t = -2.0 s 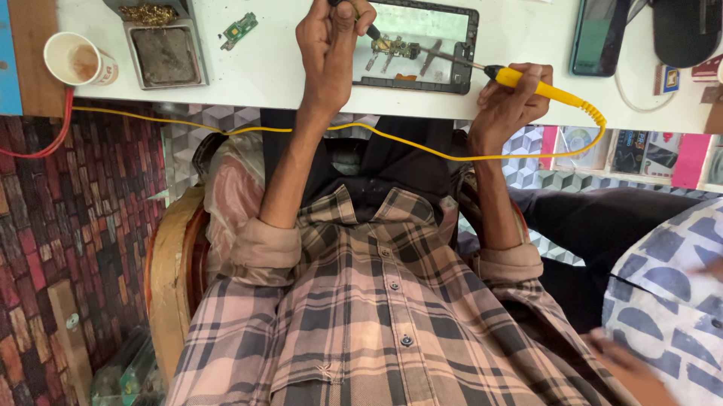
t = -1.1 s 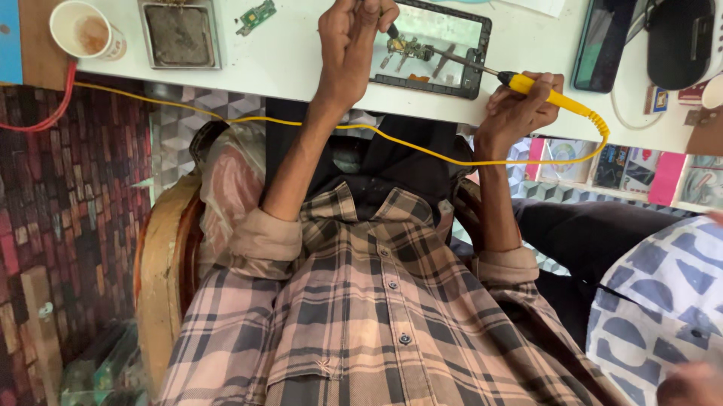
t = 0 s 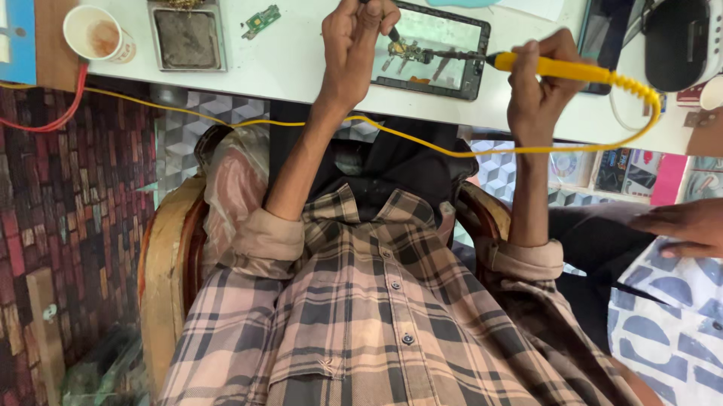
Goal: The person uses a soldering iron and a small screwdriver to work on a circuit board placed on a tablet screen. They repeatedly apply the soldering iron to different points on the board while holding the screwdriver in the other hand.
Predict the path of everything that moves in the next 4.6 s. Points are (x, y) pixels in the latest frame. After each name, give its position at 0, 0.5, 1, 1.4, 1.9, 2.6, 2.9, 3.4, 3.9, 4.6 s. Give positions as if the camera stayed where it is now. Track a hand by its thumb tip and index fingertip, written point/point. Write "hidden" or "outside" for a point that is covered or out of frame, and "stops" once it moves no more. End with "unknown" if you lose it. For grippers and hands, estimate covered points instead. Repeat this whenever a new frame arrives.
yellow soldering iron: (511, 62) (530, 24) (540, 33) (531, 52) (537, 51) (521, 60) (513, 58) (513, 54) (524, 81) (519, 89)
small black and green screwdriver: (382, 18) (393, 17) (393, 16) (393, 19) (396, 11) (383, 22) stops
left hand: (375, 4)/(388, 18) (389, 4)/outside (389, 6)/outside (389, 1)/outside outside (379, 2)/outside (374, 3)/outside (374, 13)/outside (379, 8)/outside (380, 10)/outside
right hand: (530, 39)/(523, 64) outside/(521, 37) (526, 8)/(531, 31) (531, 21)/(527, 58) (543, 21)/(525, 58) (553, 23)/(531, 52) (549, 26)/(527, 53) (548, 26)/(526, 56) (565, 72)/(538, 80) (564, 83)/(535, 86)

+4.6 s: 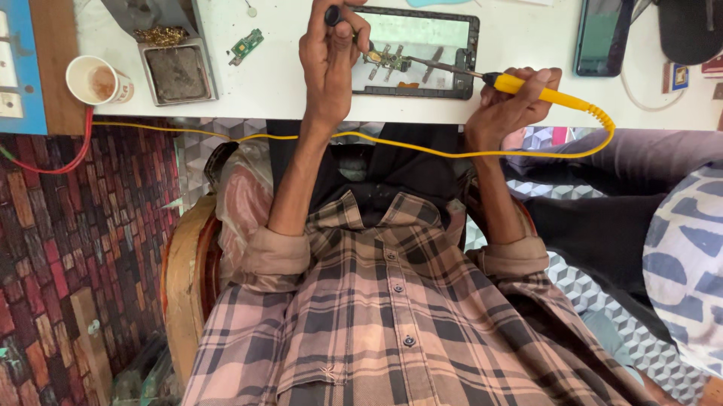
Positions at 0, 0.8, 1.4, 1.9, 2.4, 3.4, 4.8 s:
yellow soldering iron: (508, 83) (504, 82) (501, 85) (485, 64) (517, 75) (496, 80) (515, 74)
left hand: (343, 28)/outside (345, 28)/(358, 30) (348, 23)/(359, 41) (341, 27)/(358, 35) (341, 30)/outside (336, 28)/outside (332, 23)/(348, 35)
right hand: (554, 75)/(526, 79) (542, 76)/(518, 78) (536, 77)/(520, 82) (520, 37)/(512, 52) (553, 74)/(521, 79) (532, 56)/(515, 77) (553, 66)/(528, 71)

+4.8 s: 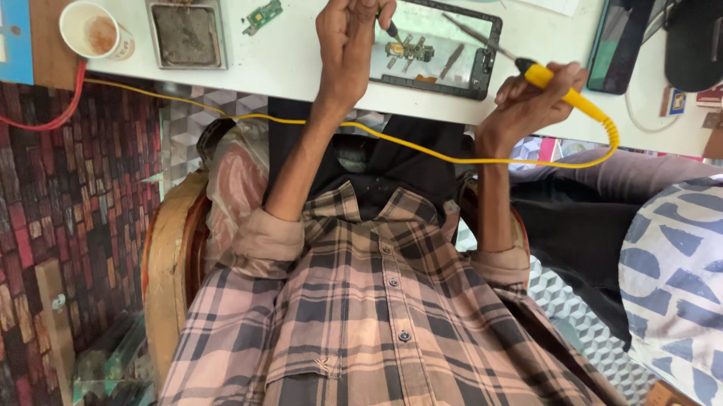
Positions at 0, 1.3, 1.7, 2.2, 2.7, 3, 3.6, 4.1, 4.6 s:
yellow soldering iron: (539, 76) (503, 95) (499, 96) (500, 93) (516, 95) (509, 100) (508, 96) stops
small black and green screwdriver: (381, 16) (388, 20) (383, 20) (383, 21) (385, 15) (382, 14) (384, 16) (371, 4) (377, 5)
left hand: outside/(381, 14) outside/(383, 23) (368, 4)/(378, 19) outside/(382, 13) (379, 8)/(396, 9) outside (373, 1)/outside outside outside
right hand: (578, 71)/(551, 74) (536, 90)/(510, 92) (531, 92)/(508, 94) (535, 84)/(512, 88) (551, 89)/(523, 91) (541, 90)/(518, 93) (542, 92)/(517, 94) (540, 88)/(515, 88) (539, 86)/(513, 88)

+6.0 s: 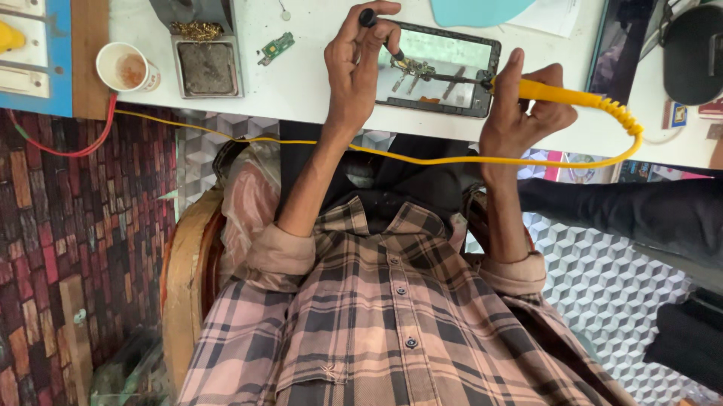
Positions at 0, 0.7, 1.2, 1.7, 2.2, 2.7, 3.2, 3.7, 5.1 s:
yellow soldering iron: (514, 88) (519, 60) (556, 89) (533, 101) (531, 102) (529, 98) (525, 97) (526, 99) (521, 82)
small black and green screwdriver: (384, 39) (377, 36) (372, 30) (379, 39) (385, 41) (387, 37) (377, 33) (383, 41) (378, 35)
left hand: (382, 28)/(397, 9) (366, 26)/outside (356, 23)/(378, 23) (364, 30)/(386, 32) (370, 30)/(388, 25) (371, 28)/(389, 30) (354, 22)/(376, 32) (350, 20)/(370, 40) (364, 27)/(383, 22)
right hand: (516, 48)/(512, 86) (525, 30)/(523, 59) (596, 83)/(557, 86) (577, 95)/(535, 100) (572, 96)/(532, 100) (567, 92)/(530, 98) (559, 89)/(526, 97) (563, 91)/(526, 97) (530, 60)/(524, 91)

